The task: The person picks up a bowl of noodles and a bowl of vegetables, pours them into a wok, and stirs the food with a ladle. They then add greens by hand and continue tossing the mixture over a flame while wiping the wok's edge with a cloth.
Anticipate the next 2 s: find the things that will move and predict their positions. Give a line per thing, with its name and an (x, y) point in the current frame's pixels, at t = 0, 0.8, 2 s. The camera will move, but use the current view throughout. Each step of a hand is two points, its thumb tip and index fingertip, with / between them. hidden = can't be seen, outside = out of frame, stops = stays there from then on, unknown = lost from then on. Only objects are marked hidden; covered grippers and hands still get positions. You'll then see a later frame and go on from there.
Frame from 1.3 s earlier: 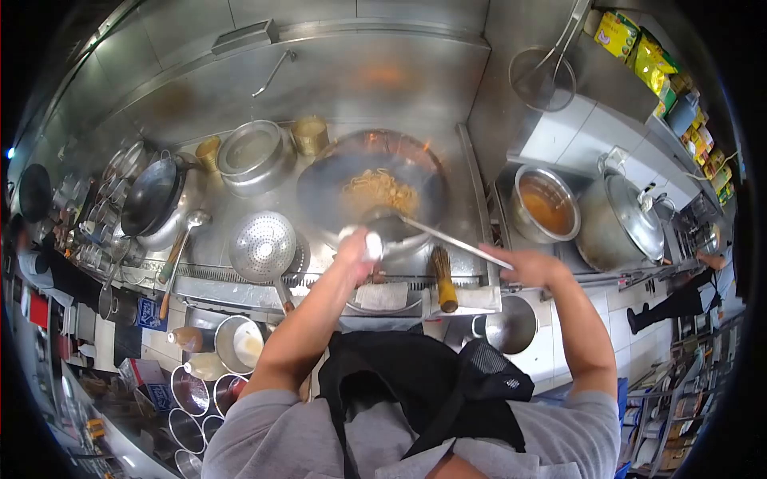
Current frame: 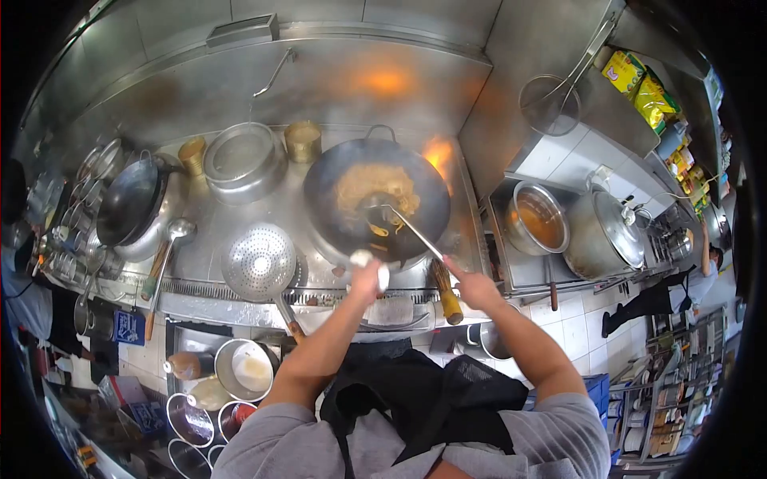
long metal ladle with wooden handle: (416, 231) (431, 232) (453, 228)
yellow noodles with vegetables: (376, 192) (378, 200) (402, 203)
right hand: (462, 285)/(451, 255) (469, 296)/(463, 261) (480, 236)/(463, 227)

